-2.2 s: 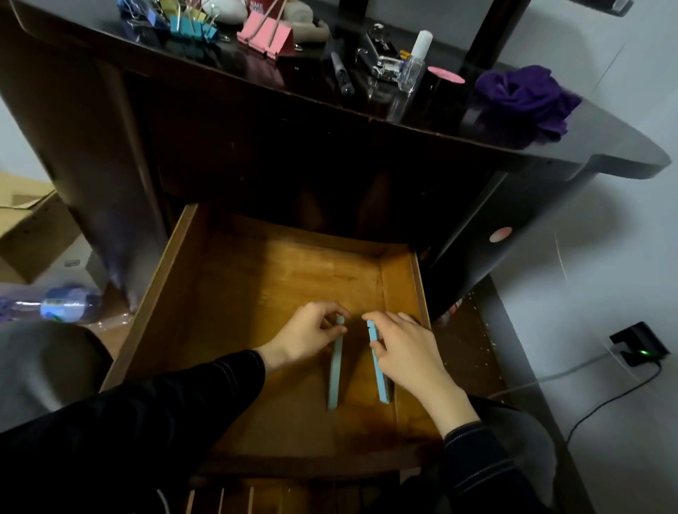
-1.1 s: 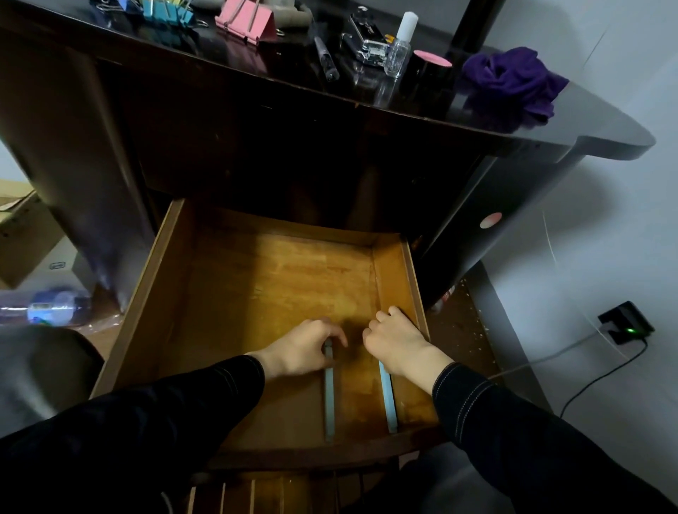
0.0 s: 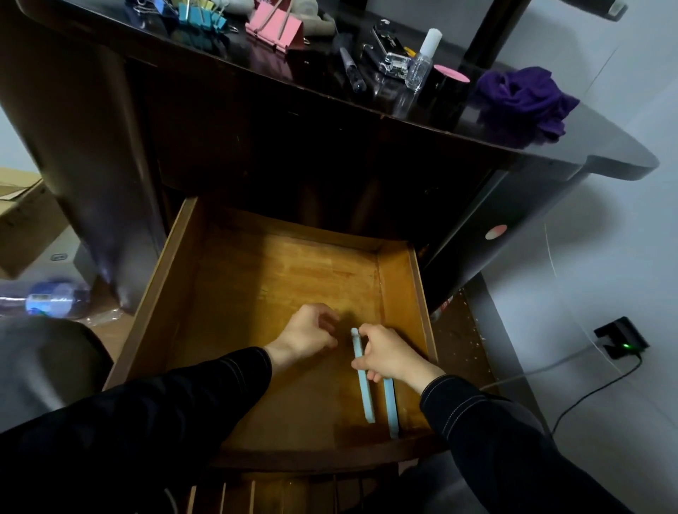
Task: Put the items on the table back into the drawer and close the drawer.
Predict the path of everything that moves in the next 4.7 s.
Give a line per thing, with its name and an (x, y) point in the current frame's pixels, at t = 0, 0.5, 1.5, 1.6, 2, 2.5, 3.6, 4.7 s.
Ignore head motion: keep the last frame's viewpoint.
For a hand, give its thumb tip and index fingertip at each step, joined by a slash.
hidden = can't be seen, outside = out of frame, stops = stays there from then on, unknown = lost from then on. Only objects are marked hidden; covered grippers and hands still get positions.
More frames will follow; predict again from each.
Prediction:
pale blue-green stick: (362, 376) (375, 385) (384, 395) (383, 395) (384, 398) (394, 380) stops
left hand: (332, 343)/(338, 322) (324, 362)/(334, 331) (322, 358)/(333, 332) (322, 359)/(332, 332) (323, 362)/(333, 333) (329, 270)/(329, 260) outside outside
right hand: (353, 362)/(357, 328) (374, 370)/(364, 342) (388, 375)/(378, 340) (386, 378)/(377, 339) (388, 376)/(377, 341) (358, 259)/(357, 244) (352, 29)/(344, 15) outside

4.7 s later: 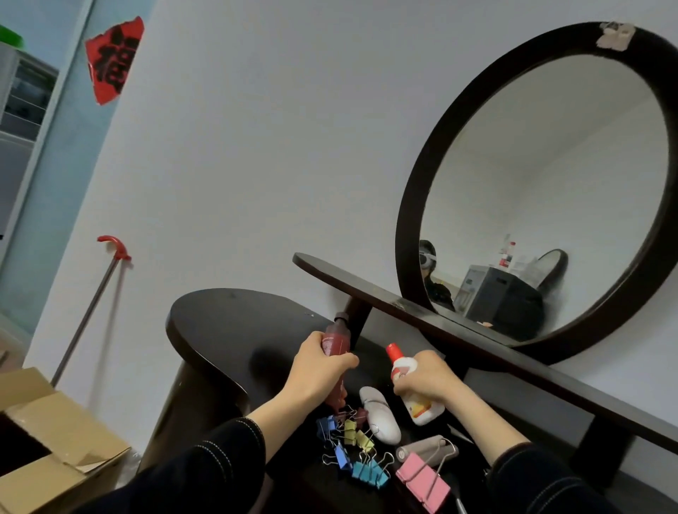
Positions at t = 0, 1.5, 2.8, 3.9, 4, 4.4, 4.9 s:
dark red bottle: (336, 360) (336, 365) outside outside outside outside outside
white bottle with red cap: (415, 390) (395, 389) outside outside outside outside outside
white capsule-shaped container: (380, 415) (379, 408) outside outside outside outside outside
left hand: (357, 359)/(339, 347) (358, 369)/(338, 357) outside/(335, 458) outside outside outside outside
right hand: (393, 392)/(407, 380) (364, 389)/(380, 380) outside/(509, 495) outside outside outside outside

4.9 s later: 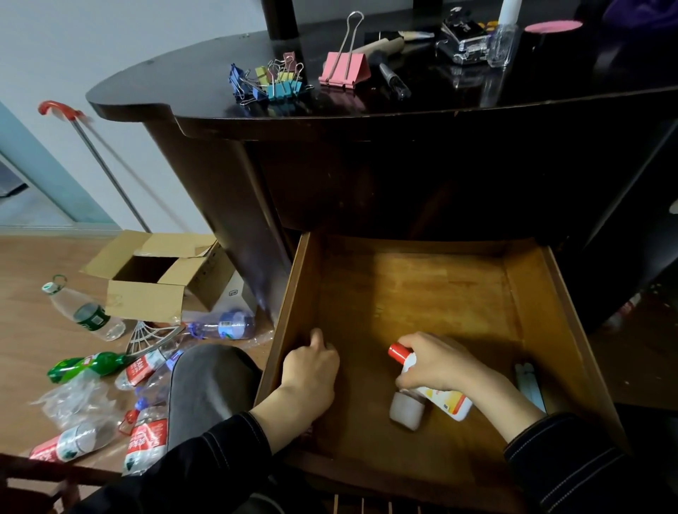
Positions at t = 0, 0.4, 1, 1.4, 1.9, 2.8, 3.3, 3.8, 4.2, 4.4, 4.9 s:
white bottle with red cap: (434, 386) (409, 382) (347, 393) (341, 403) (334, 417) stops
white capsule-shaped container: (409, 406) (402, 403) (402, 403) (402, 403) (402, 403) (404, 398) (370, 430) stops
left hand: (317, 375)/(324, 349) (327, 351)/(337, 328) (309, 310)/(309, 289) (306, 312)/(307, 309) (306, 310)/(308, 310) (309, 313)/(309, 312) (309, 311)/(308, 310) (302, 311)/(298, 287) (296, 305)/(290, 290) stops
right hand: (398, 384)/(404, 359) (374, 335)/(384, 341) (335, 361)/(352, 346) (346, 382)/(347, 344) (340, 394)/(338, 358) (407, 387)/(415, 364) (368, 419)/(374, 384) (362, 409)/(371, 382) (376, 393)/(380, 376) (379, 396)/(381, 376) (398, 357)/(401, 349)

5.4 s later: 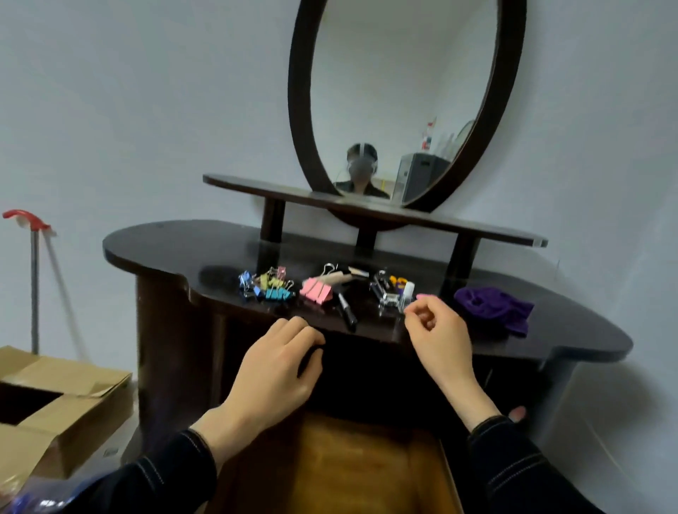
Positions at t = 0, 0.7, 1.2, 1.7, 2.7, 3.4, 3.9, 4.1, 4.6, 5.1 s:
black and white stapler: (386, 293) (386, 293) (383, 283) (358, 266) (349, 264) (348, 347) (315, 448) (302, 462) (329, 486) outside
orange and blue scissors: (397, 282) (397, 282) hidden hidden (388, 266) (403, 351) (342, 451) (329, 462) (356, 489) outside
left hand: (320, 353)/(321, 345) (366, 304)/(358, 306) (363, 291)/(359, 296) (379, 279)/(364, 277) (362, 273)/(351, 279) (379, 357)/(366, 355) (348, 450)/(336, 444) (334, 464)/(325, 455) (359, 491)/(355, 484) outside
right hand: (410, 315)/(408, 318) (428, 270)/(425, 273) (377, 282)/(387, 273) (358, 269)/(367, 272) (396, 270)/(401, 264) (404, 366)/(407, 350) (342, 501)/(339, 495) (339, 510)/(334, 512) (371, 492)/(367, 489) (399, 485)/(391, 483)

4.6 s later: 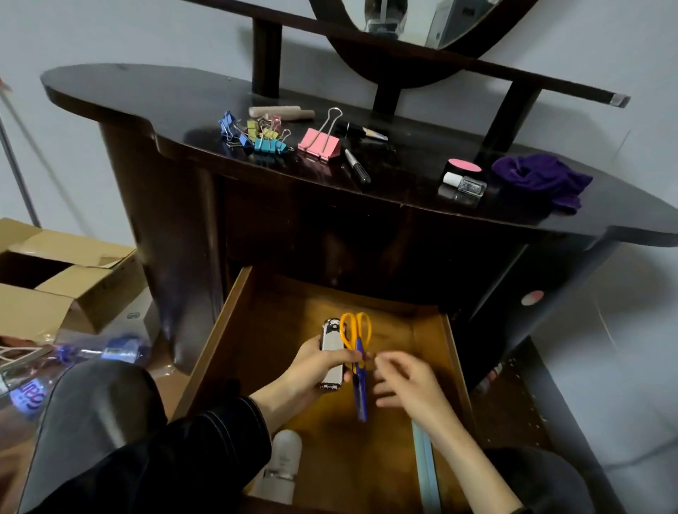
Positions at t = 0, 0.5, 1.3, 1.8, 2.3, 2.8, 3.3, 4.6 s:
black and white stapler: (333, 353) (337, 382) (334, 393) (333, 393) (333, 392) (334, 393) (346, 399) (382, 447)
orange and blue scissors: (359, 357) (387, 380) (405, 415) stops
left hand: (363, 358)/(358, 353) (363, 391)/(351, 379) (357, 402)/(349, 394) (357, 402)/(347, 392) (357, 400)/(348, 392) (357, 401)/(348, 393) (360, 394)/(355, 398) (386, 435)/(388, 409)
right hand: (375, 360)/(370, 357) (402, 355)/(394, 353) (414, 371)/(409, 372) (417, 374)/(411, 375) (390, 396)/(401, 377) (391, 405)/(400, 376) (418, 373)/(418, 367) (442, 386)/(438, 381)

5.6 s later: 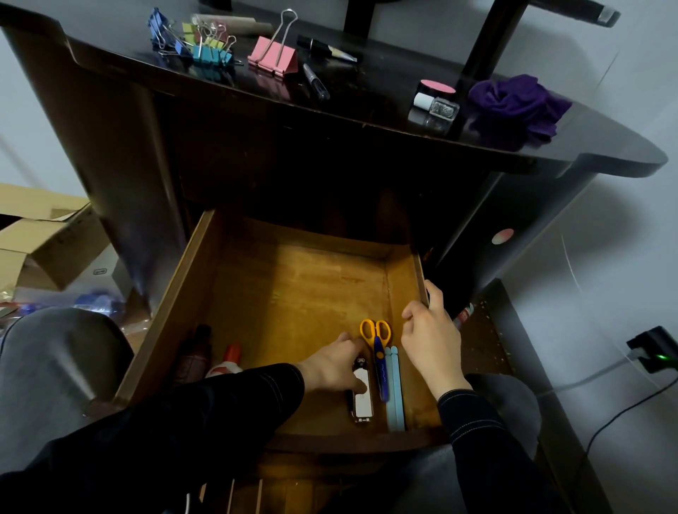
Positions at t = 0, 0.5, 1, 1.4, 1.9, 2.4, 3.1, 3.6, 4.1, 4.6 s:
black and white stapler: (361, 391) (368, 402) (370, 406) (372, 408) (372, 408) hidden hidden hidden hidden hidden
pair of beige tubes: (232, 24) (232, 24) (232, 24) (232, 24) (232, 24) (232, 24) (257, 28) outside outside outside
black and grey marker: (315, 81) (315, 81) (315, 81) (315, 81) (315, 81) (315, 81) (315, 81) (316, 64) (358, 1) outside
left hand: (367, 386)/(369, 350) (371, 394)/(370, 360) (373, 396)/(371, 365) (369, 379)/(367, 359) (308, 261)/(308, 260) outside (273, 29)/(247, 19) outside (374, 7)/(356, 20) outside
right hand: (409, 322)/(406, 320) (408, 324)/(406, 322) (407, 325)/(405, 322) (408, 325)/(404, 319) (365, 227)/(352, 220) (340, 56)/(324, 43) (340, 55)/(328, 38) (305, 74)/(319, 53) (351, 63)/(369, 52) (343, 43)/(333, 18)

